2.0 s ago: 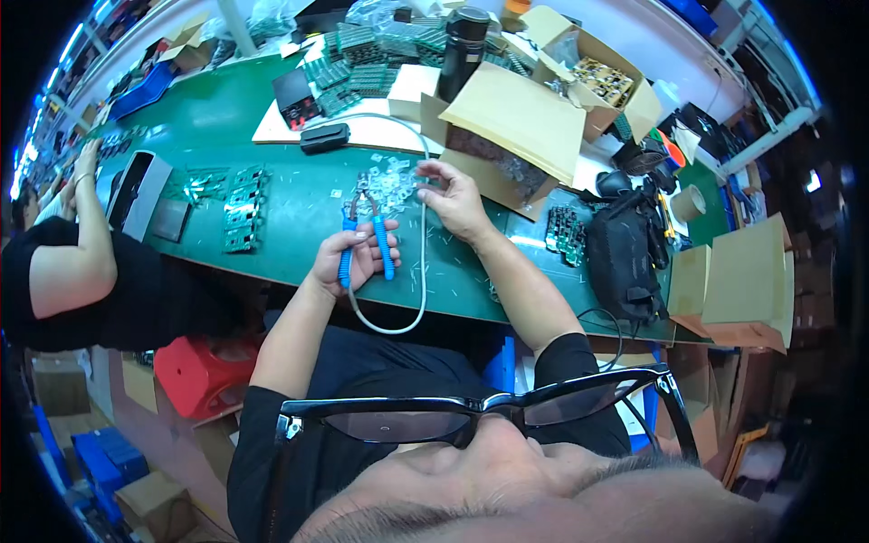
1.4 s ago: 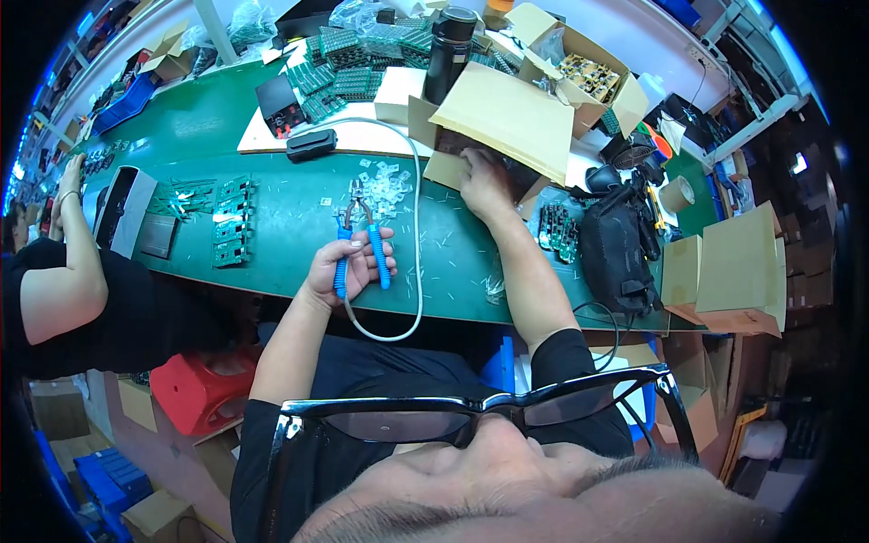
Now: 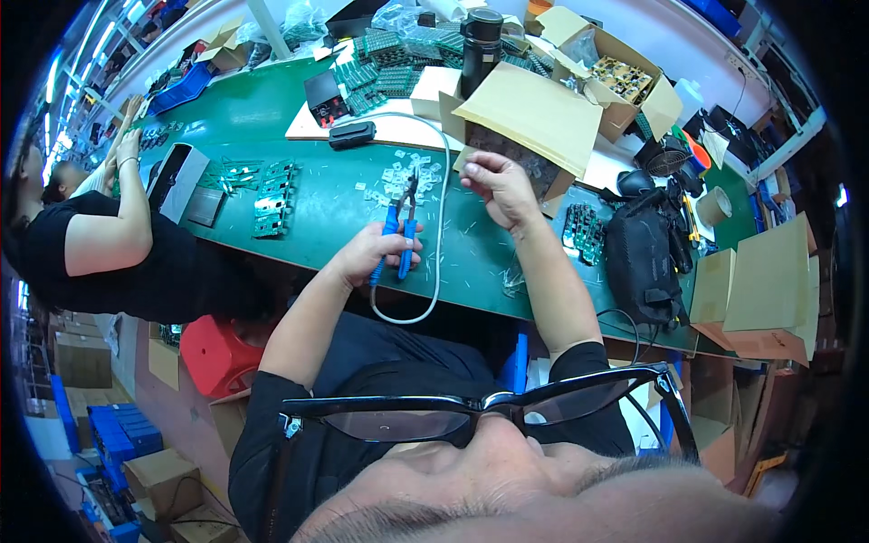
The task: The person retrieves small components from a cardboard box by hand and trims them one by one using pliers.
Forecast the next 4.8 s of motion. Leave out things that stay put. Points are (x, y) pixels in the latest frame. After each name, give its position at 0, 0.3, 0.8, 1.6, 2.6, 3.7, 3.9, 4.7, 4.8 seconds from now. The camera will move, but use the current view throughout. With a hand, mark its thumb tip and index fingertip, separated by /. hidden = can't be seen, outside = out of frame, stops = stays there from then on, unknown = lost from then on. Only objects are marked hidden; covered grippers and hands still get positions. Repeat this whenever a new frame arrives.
small clear plastic component: (464, 168) (447, 182) (444, 185) (444, 190) (452, 182) hidden hidden hidden hidden
left hand: (408, 242)/(419, 230) (422, 251)/(428, 236) (420, 253)/(416, 248) (418, 245)/(409, 246) (415, 241)/(422, 235) (404, 215)/(435, 217) (393, 219)/(424, 219) (399, 230)/(423, 226) (415, 238)/(424, 229)
right hand: (470, 166)/(467, 158) (457, 177)/(455, 171) (452, 182)/(452, 176) (450, 184)/(450, 180) (453, 183)/(454, 177) (516, 150)/(521, 146) (497, 154)/(504, 148) (457, 171)/(453, 163) (455, 177)/(454, 168)

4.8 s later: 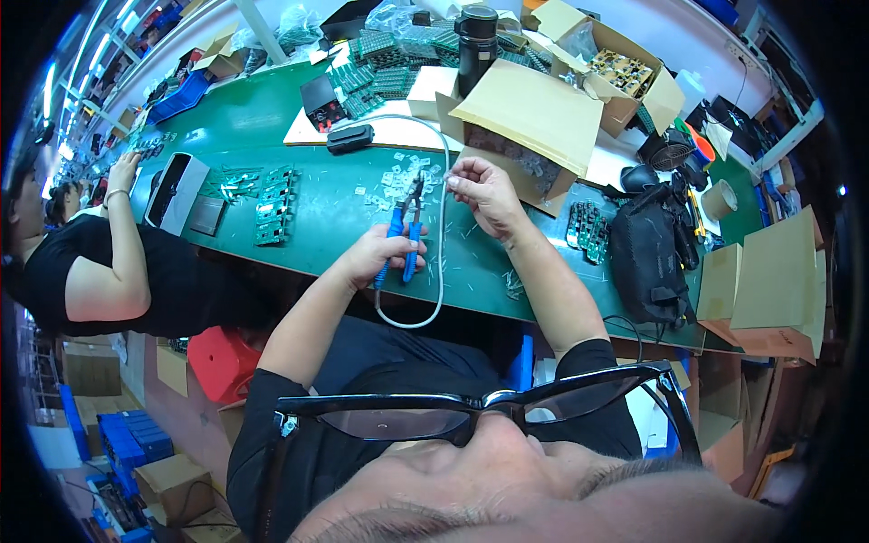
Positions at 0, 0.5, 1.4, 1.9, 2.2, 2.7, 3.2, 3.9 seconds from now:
blue-handled cutting pliers: (407, 219) (409, 226) (407, 229) (394, 218) (381, 217) (394, 216) (409, 217) (412, 221)
small clear plastic component: (447, 176) (436, 187) (433, 191) (437, 188) (443, 182) stops
left hand: (414, 243)/(424, 233) (416, 256)/(413, 249) (409, 250)/(396, 249) (401, 238)/(415, 229) (377, 230)/(413, 219) (389, 239)/(424, 229) (412, 250)/(402, 242) (414, 249)/(400, 242)
right hand: (452, 179)/(451, 170) (442, 189)/(442, 181) (439, 192)/(440, 185) (442, 187)/(442, 179) (450, 180)/(450, 172) (454, 183)/(454, 175) (453, 182)/(454, 174) (446, 181)/(449, 175)

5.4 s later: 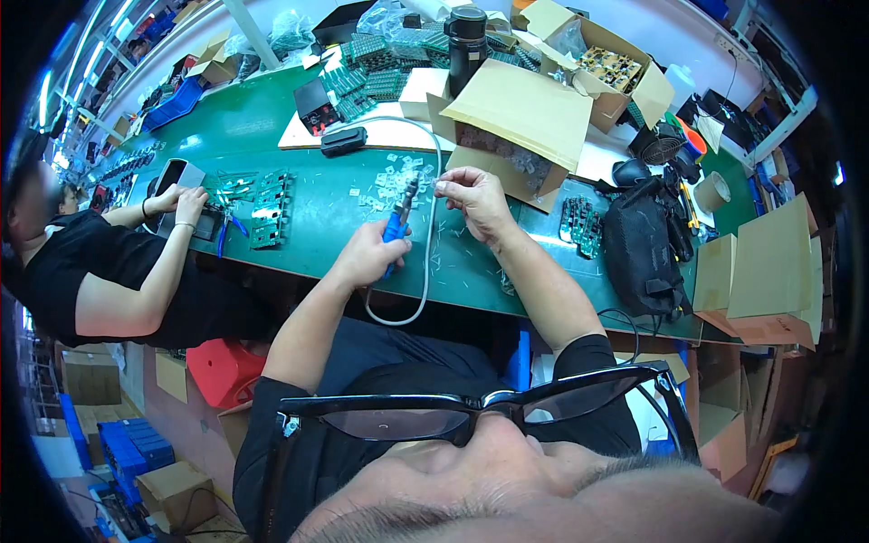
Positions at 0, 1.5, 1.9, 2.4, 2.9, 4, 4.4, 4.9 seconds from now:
left hand: (407, 245)/(407, 237) (390, 220)/(423, 218) (390, 219)/(424, 219) (380, 228)/(413, 222) (409, 249)/(415, 232) (412, 257)/(414, 249) (411, 251)/(407, 249) (396, 235)/(407, 228)
right hand: (439, 185)/(440, 181) (492, 146)/(497, 132) (477, 162)/(479, 154) (440, 183)/(441, 160) (433, 188)/(433, 160) (438, 191)/(440, 162) stops

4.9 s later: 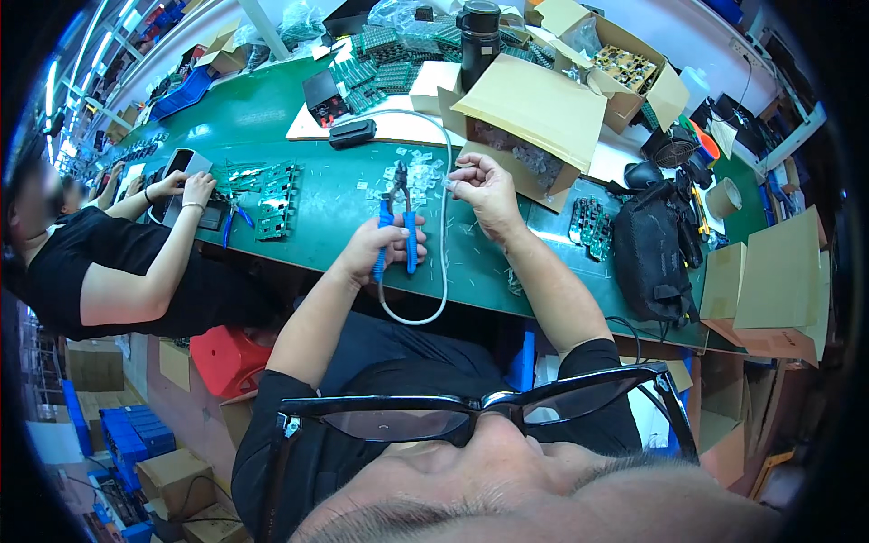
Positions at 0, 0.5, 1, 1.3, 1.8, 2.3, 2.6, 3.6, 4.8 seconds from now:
blue-handled cutting pliers: (398, 210) (389, 206) (395, 204) (394, 204) (413, 211) (416, 220) stops
small clear plastic component: hidden hidden hidden hidden (454, 173) (448, 181) (447, 182) (445, 189) hidden
left hand: (405, 231)/(416, 223) (384, 221)/(419, 212) (388, 219)/(423, 212) (387, 220)/(424, 213) (421, 240)/(430, 225) (419, 251)/(411, 249) (417, 251)/(407, 249) (412, 245)/(402, 242) (414, 252)/(400, 249)
right hand: (451, 184)/(456, 161) (455, 185)/(453, 162) (498, 160)/(497, 148) (495, 154)/(498, 145) (460, 175)/(461, 156) (450, 183)/(458, 166) (452, 184)/(459, 166) (449, 190)/(455, 174) unknown

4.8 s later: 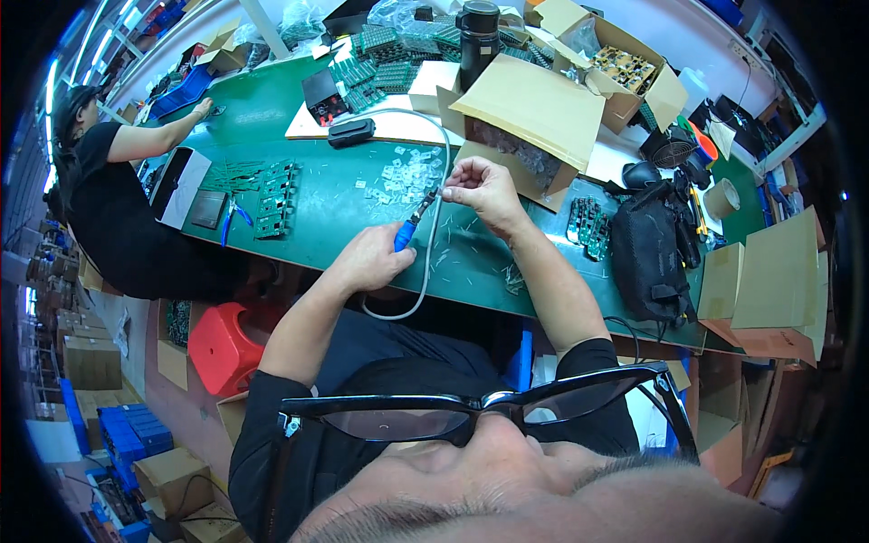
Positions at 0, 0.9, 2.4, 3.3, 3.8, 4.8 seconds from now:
blue-handled cutting pliers: (410, 225) (399, 211) (395, 214) (415, 223) (412, 224) (395, 211)
left hand: (411, 251)/(398, 248) (386, 228)/(426, 223) (388, 228)/(428, 223) (420, 256)/(425, 241) (416, 249)/(410, 245) (389, 229)/(426, 222)

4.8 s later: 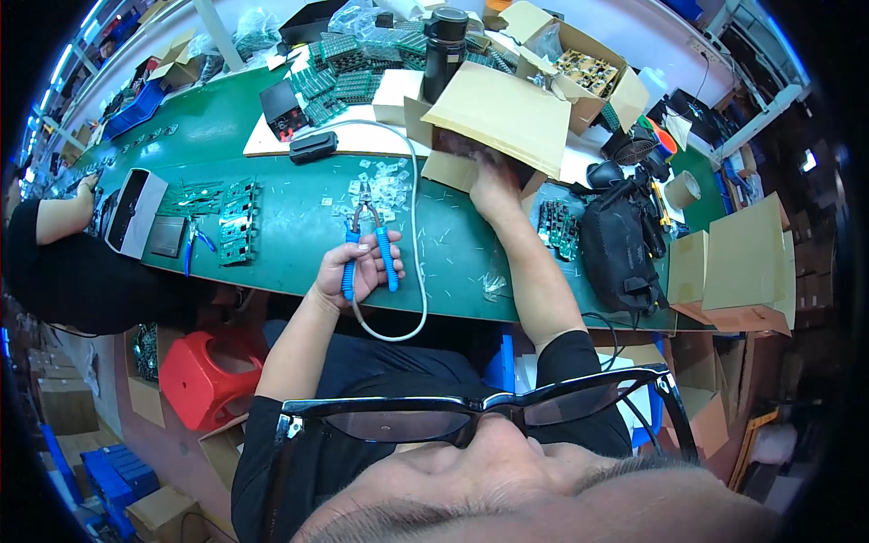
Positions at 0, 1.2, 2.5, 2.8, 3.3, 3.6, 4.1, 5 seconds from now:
left hand: (362, 247)/(397, 236) (377, 258)/(396, 244) (385, 262)/(368, 262) (382, 257)/(389, 248) (360, 247)/(395, 232) stops
right hand: (479, 173)/(475, 156) (419, 193)/(410, 187) (414, 206)/(415, 197) (417, 201)/(418, 194) (436, 194)/(426, 177) (478, 170)/(476, 156) (465, 171)/(464, 155) (443, 207)/(431, 200)

